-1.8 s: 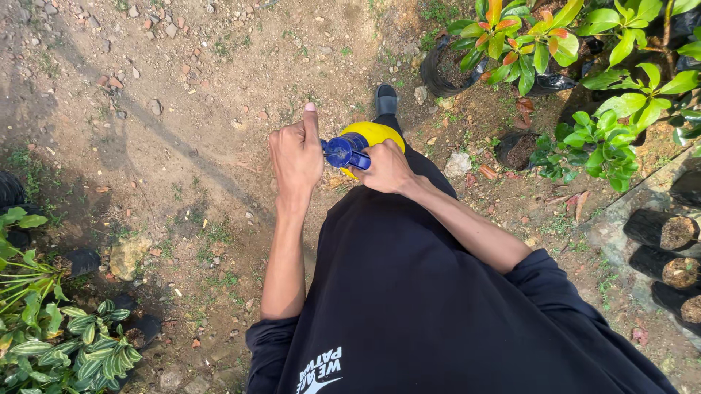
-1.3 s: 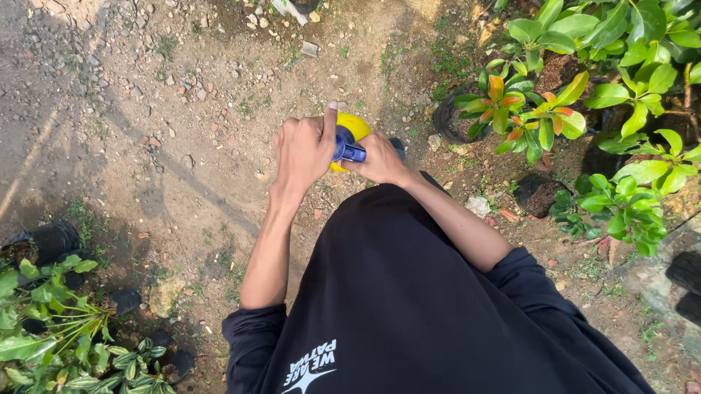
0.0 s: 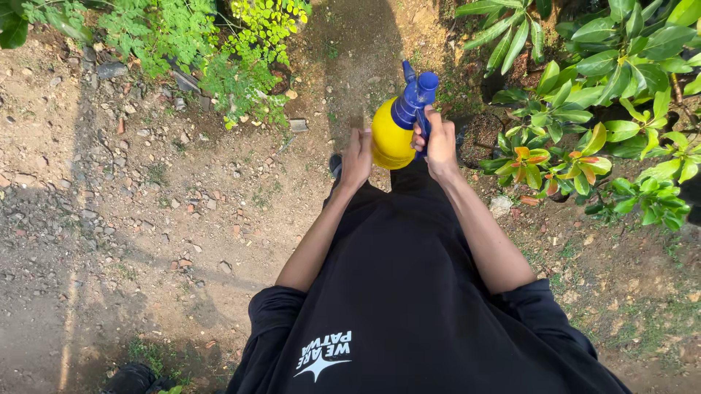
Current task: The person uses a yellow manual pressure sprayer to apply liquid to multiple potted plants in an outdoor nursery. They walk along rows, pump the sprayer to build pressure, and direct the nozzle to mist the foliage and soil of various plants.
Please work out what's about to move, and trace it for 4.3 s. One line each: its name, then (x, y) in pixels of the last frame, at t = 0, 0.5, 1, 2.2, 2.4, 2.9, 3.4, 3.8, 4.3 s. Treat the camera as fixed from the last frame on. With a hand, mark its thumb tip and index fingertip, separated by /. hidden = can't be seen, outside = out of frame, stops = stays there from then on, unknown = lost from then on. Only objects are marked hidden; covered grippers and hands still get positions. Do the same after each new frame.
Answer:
yellow pressure sprayer with blue pump head: (402, 123) (458, 20) outside outside outside outside outside outside outside
left hand: (369, 125)/(367, 129) (417, 61)/(410, 68) (462, 10)/(454, 19) outside outside outside outside outside outside
right hand: (431, 108)/(421, 130) outside/(469, 16) outside outside outside outside outside outside outside

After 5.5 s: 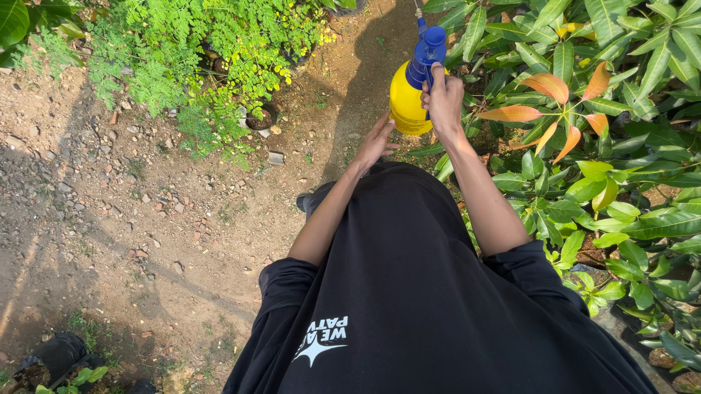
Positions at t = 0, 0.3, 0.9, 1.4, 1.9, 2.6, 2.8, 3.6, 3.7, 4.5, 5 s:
yellow pressure sprayer with blue pump head: (416, 88) (418, 93) (420, 96) (419, 94) (421, 100) (422, 114) (419, 118) (413, 129) (412, 129) (409, 98) (407, 101)
left hand: (395, 115)/(391, 104) (394, 118)/(391, 106) (398, 118)/(394, 107) (398, 116)/(395, 105) (400, 119)/(397, 109) (401, 129)/(400, 121) (399, 133)/(397, 127) (390, 141)/(391, 135) (391, 141)/(392, 136) (388, 119)/(382, 109) (388, 116)/(382, 106)
right hand: (437, 63)/(425, 91) (440, 67)/(428, 94) (441, 70)/(430, 97) (441, 67)/(430, 94) (442, 73)/(431, 100) (440, 89)/(430, 113) (435, 93)/(426, 117) (426, 107)/(418, 128) (425, 107)/(417, 129) (415, 72)/(408, 97) (412, 75)/(406, 101)

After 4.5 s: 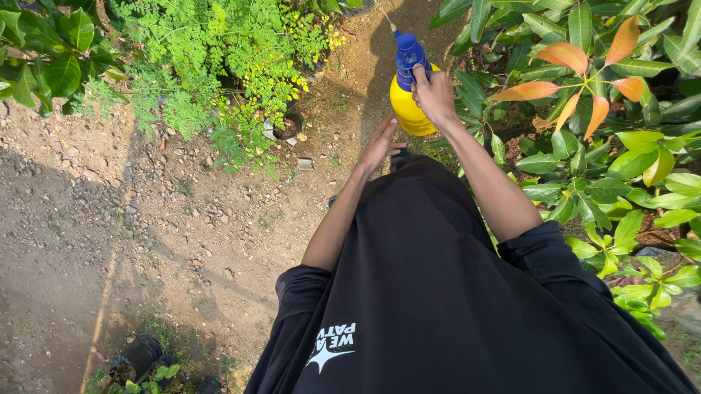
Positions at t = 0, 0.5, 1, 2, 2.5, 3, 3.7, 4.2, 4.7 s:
yellow pressure sprayer with blue pump head: (414, 92) (414, 96) (410, 111) (402, 114) (389, 140) (378, 148) (353, 163) (329, 177) (296, 201)
left hand: (396, 116)/(392, 106) (396, 113)/(392, 104) (393, 128)/(389, 120) (386, 127)/(386, 120) (376, 145)/(374, 141) (364, 157)/(364, 152) (325, 163)/(331, 154) (303, 174)/(315, 167) (264, 197)/(284, 185)
right hand: (417, 65)/(413, 91) (415, 69)/(412, 95) (415, 83)/(411, 108) (404, 83)/(403, 109) (385, 115)/(388, 137) (372, 123)/(375, 145) (352, 156)/(358, 173) (332, 175)/(343, 190) (295, 197)/(309, 210)

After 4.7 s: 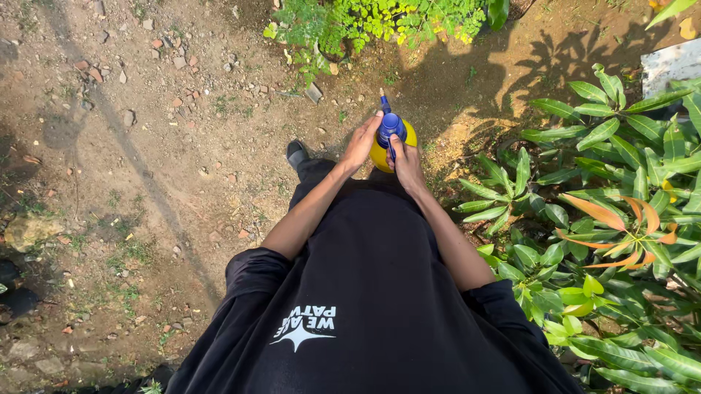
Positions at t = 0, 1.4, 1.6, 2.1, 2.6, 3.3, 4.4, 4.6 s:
yellow pressure sprayer with blue pump head: (392, 140) (46, 109) outside outside outside outside outside outside
left hand: (380, 111)/(393, 116) (2, 101)/(17, 89) outside outside outside outside outside outside
right hand: (394, 136)/(388, 155) (47, 89)/(78, 109) outside/(19, 67) outside outside outside outside outside

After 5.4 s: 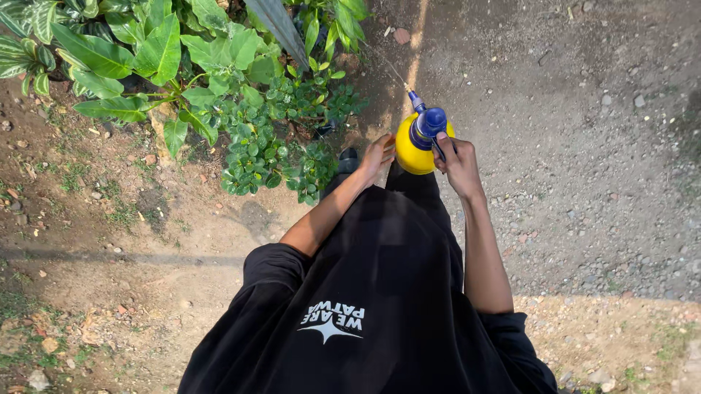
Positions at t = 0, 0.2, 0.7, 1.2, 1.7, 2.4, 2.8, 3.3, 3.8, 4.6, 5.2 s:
yellow pressure sprayer with blue pump head: (423, 140) (432, 98) outside outside outside outside outside outside hidden hidden hidden
left hand: (393, 124)/(404, 128) (403, 97)/(410, 99) outside outside outside outside outside outside outside unknown
right hand: (440, 134)/(437, 159) (447, 84)/(450, 114) outside outside outside outside outside unknown

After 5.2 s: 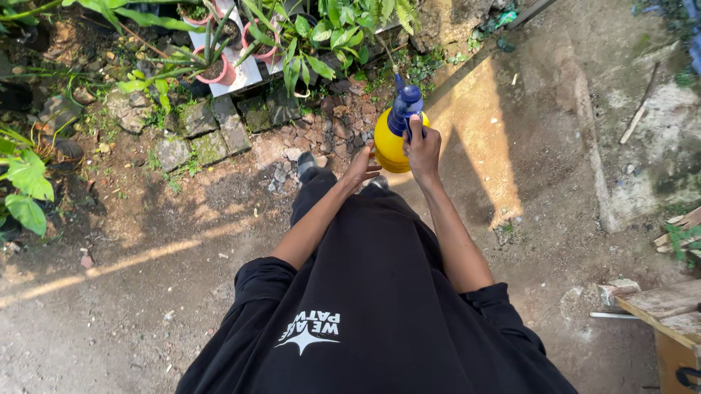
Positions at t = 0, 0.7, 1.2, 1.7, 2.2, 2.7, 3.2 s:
yellow pressure sprayer with blue pump head: (400, 134) (370, 85) (342, 84) (335, 99) (331, 105) (340, 110) (346, 112)
left hand: (371, 139)/(376, 140) (342, 92)/(350, 95) (317, 92)/(341, 99) (310, 100)/(336, 106) (308, 105)/(330, 119) (315, 112)/(335, 123) (320, 111)/(338, 125)
right hand: (414, 115)/(404, 141) (383, 51)/(373, 74) (351, 59)/(344, 83) (342, 81)/(334, 105) (342, 84)/(334, 108) (353, 86)/(345, 111) (362, 94)/(353, 118)

